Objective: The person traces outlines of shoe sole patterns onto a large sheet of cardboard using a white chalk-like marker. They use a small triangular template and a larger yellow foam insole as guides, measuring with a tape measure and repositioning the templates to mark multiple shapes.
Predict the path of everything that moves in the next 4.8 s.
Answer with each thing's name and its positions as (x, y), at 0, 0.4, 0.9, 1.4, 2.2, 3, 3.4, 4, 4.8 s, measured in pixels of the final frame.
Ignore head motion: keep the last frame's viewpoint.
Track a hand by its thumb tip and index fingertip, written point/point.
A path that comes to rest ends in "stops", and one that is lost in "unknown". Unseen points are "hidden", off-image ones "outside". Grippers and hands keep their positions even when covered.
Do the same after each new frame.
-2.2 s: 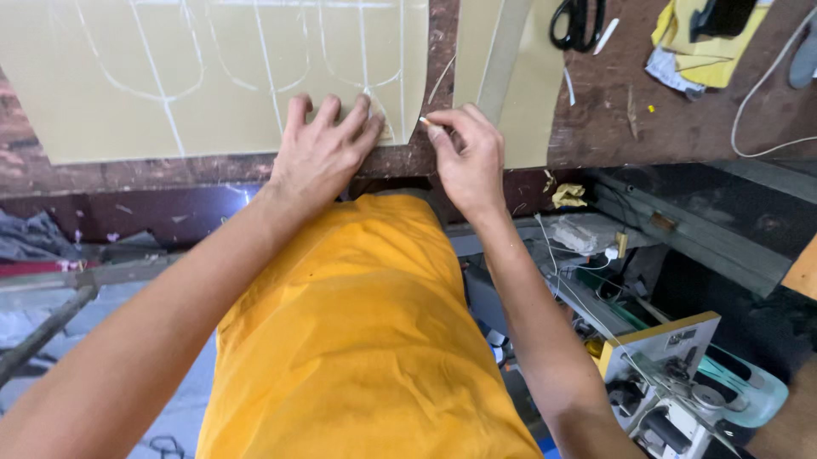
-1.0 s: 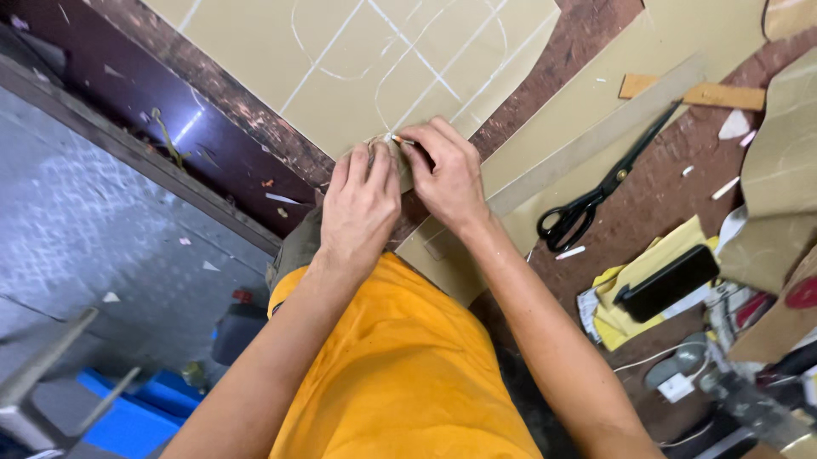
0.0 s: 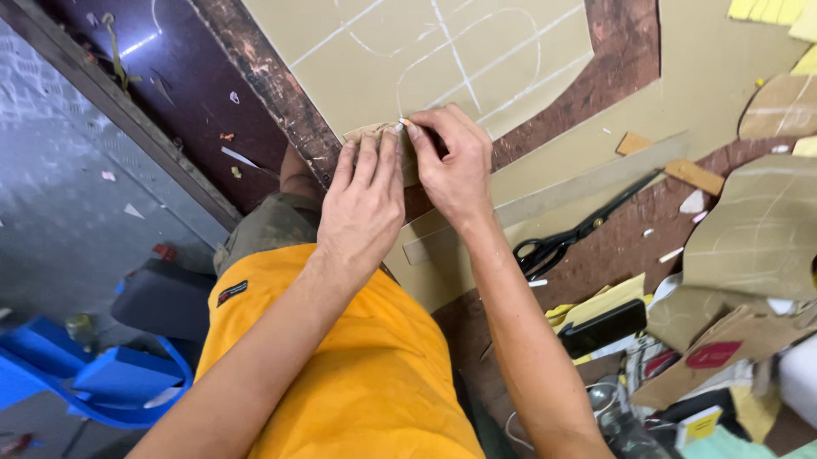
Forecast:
small white chalk piece: (405, 121) (391, 116) (370, 105) (342, 83) (359, 98) (417, 95) (408, 95) (414, 80) (536, 242)
small triangular cardboard template: (379, 135) (370, 131) (367, 121) (365, 113) (363, 113) (374, 110) (376, 110) (377, 106) (386, 155)
left hand: (393, 188)/(388, 141) (396, 187)/(389, 141) (402, 187)/(391, 148) (402, 181)/(392, 143) (400, 178)/(389, 131) (399, 174)/(394, 124) (400, 174)/(397, 124) (399, 174)/(397, 125) (367, 169)/(392, 135)
right hand: (414, 126)/(415, 117) (404, 120)/(403, 113) (381, 104)/(377, 97) (360, 84)/(359, 74) (374, 96)/(369, 87) (431, 98)/(429, 90) (421, 99)/(422, 94) (427, 86)/(426, 82) (541, 240)/(523, 242)

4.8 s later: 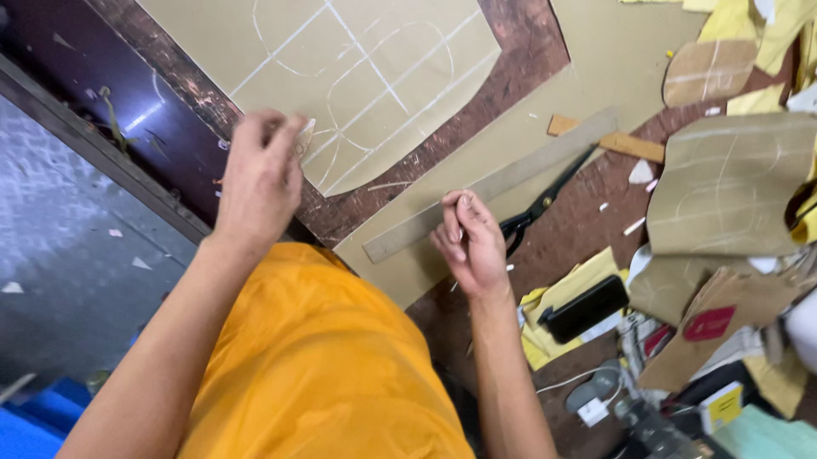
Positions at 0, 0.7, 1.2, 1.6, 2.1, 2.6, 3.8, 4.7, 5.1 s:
small white chalk piece: (463, 200) (429, 250) hidden hidden hidden hidden hidden hidden hidden
small triangular cardboard template: (304, 138) (261, 185) (272, 131) (415, 34) (457, 62) (441, 32) (457, 22) (450, 28) (440, 16)
left hand: (293, 154)/(303, 117) (257, 178)/(253, 154) (297, 137)/(312, 115) (405, 64)/(432, 37) outside (389, 55)/(418, 21) (398, 51)/(423, 12) (399, 37)/(419, 13) outside
right hand: (468, 198)/(451, 203) (439, 219)/(430, 206) (309, 124)/(313, 103) (379, 89)/(382, 82) (427, 108)/(432, 102) (405, 86)/(419, 87) (410, 68)/(455, 46) (409, 68)/(456, 45) (461, 205)/(484, 202)

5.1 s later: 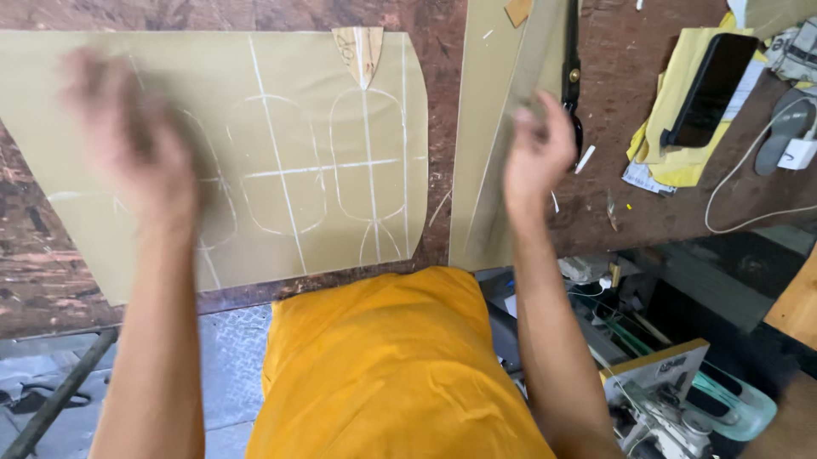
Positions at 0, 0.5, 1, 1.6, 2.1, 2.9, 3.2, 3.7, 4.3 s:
small triangular cardboard template: (359, 52) (359, 52) (359, 52) (359, 52) (359, 52) (359, 52) (359, 52) (359, 52) (330, 11)
left hand: (156, 99)/(127, 58) (7, 196)/outside (26, 189)/outside (43, 170)/(41, 158) (23, 162)/outside (22, 153)/(13, 134) (23, 155)/(5, 141) (19, 150)/outside (39, 175)/(8, 142)
right hand: (519, 108)/(539, 84) (540, 149)/(550, 132) (526, 137)/(546, 121) (527, 137)/(548, 125) (525, 133)/(547, 118) (534, 127)/(557, 113) (533, 129)/(556, 115) (536, 124)/(558, 110) (361, 37)/outside

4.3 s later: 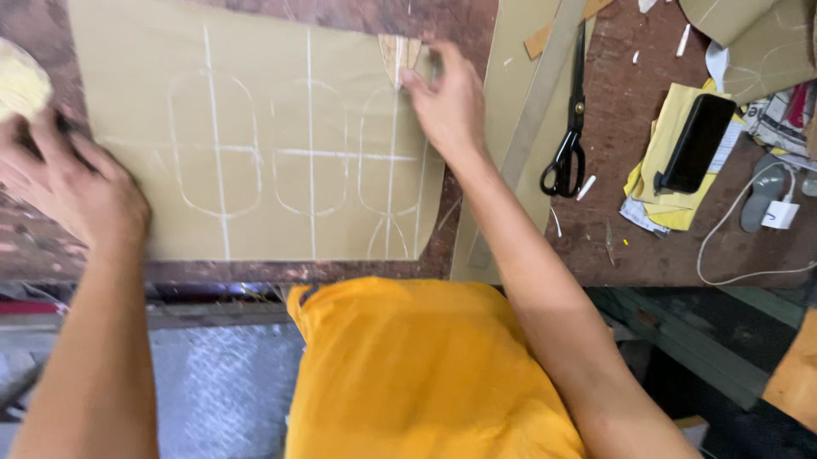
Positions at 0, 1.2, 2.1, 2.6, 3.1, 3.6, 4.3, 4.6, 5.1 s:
small triangular cardboard template: (398, 56) (374, 254) (388, 257) (386, 256) (381, 259) (395, 173) (394, 61) stops
left hand: (79, 161)/(60, 126) (66, 138)/(44, 110) (84, 126)/(83, 132) (84, 123)/(80, 125) (69, 138)/(62, 132) (53, 164)/(24, 125) (56, 160)/(24, 119) (56, 157)/(21, 119) (57, 152)/(22, 113)
right hand: (404, 86)/(433, 55) (380, 244)/(372, 219) (396, 271)/(392, 224) (394, 271)/(393, 228) (390, 270)/(390, 227) (415, 167)/(412, 155) (404, 97)/(421, 66) (386, 97)/(408, 32) (400, 85)/(409, 34)

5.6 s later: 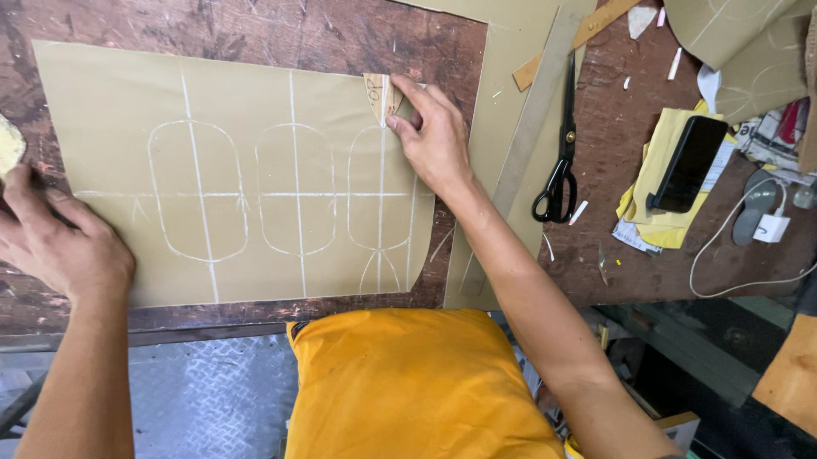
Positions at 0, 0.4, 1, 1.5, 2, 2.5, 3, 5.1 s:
small triangular cardboard template: (382, 96) (384, 90) (386, 80) (446, 68) stops
left hand: (60, 210)/(29, 174) (62, 215)/(40, 182) (54, 215)/(34, 185) (50, 213)/(28, 181) (46, 213)/(7, 176) (25, 194)/outside outside unknown
right hand: (391, 122)/(397, 72) (419, 111)/(426, 71) (394, 77)/(404, 55) (451, 118)/(454, 101) (530, 175)/(525, 155) (459, 141)/(459, 114) (456, 143)/(458, 118) (466, 180)/(466, 164)

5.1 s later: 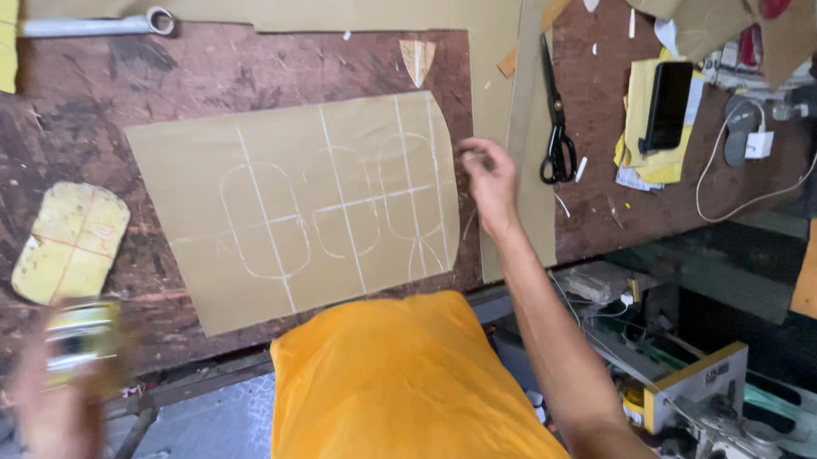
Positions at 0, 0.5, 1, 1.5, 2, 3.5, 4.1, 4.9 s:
yellow tape measure: hidden (386, 302) (415, 297) (422, 278) (424, 264) stops
right hand: (463, 161)/(461, 147) (399, 285)/(393, 277) (424, 140)/(415, 133) (407, 114)/(407, 103) (415, 109)/(417, 100) (422, 108)/(419, 99) (417, 168)/(414, 148) (416, 168)/(414, 157)

